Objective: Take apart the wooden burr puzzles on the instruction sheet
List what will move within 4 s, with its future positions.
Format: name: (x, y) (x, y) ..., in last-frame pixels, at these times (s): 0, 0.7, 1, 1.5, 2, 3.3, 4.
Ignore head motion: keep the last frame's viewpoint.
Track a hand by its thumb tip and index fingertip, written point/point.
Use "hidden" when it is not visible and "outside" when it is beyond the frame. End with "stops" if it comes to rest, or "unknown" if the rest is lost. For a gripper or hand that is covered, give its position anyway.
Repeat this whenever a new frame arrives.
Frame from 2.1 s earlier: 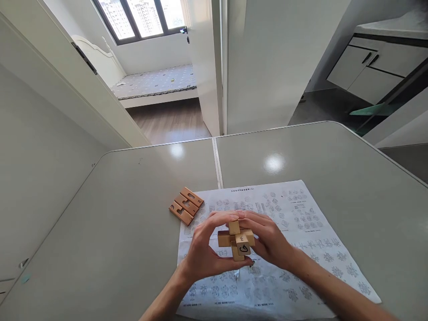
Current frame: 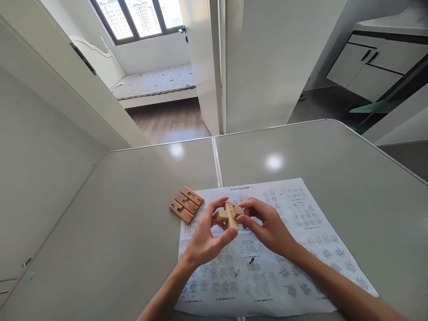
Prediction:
light wooden notched bar: (231, 217) (232, 221) (231, 222) (228, 220) (217, 211) (202, 209) (202, 209)
light wooden C-shaped puzzle piece: (223, 216) (224, 220) (224, 221) (222, 218) (224, 219) (224, 213) (232, 230)
light wooden notched puzzle piece: (238, 211) (238, 216) (238, 217) (234, 213) (229, 217) (234, 210) (237, 220)
left hand: (237, 227)/(230, 201) (242, 238)/(235, 203) (243, 238)/(235, 206) (240, 235)/(230, 203) (227, 222)/(216, 193) (233, 222)/(229, 229) (233, 234)/(230, 239)

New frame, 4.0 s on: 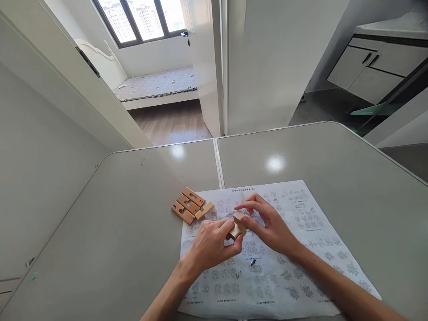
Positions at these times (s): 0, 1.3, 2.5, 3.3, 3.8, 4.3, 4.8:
light wooden C-shaped puzzle piece: (233, 231) (224, 215) (222, 209) (218, 203) (223, 208) (224, 212) (226, 213)
light wooden notched puzzle piece: (239, 221) (237, 218) (232, 211) (229, 204) (236, 207) (236, 211) (236, 212)
left hand: (235, 235)/(232, 240) (224, 213)/(218, 232) (221, 212)/(220, 229) (216, 206)/(216, 227) (225, 215)/(220, 230) (227, 219)/(219, 231) (228, 223)/(220, 232)
right hand: (241, 217)/(234, 211) (237, 231)/(237, 224) (236, 218)/(242, 222) (235, 217)/(242, 219) (237, 215)/(244, 214) (237, 220)/(242, 216) (236, 222)/(239, 219)

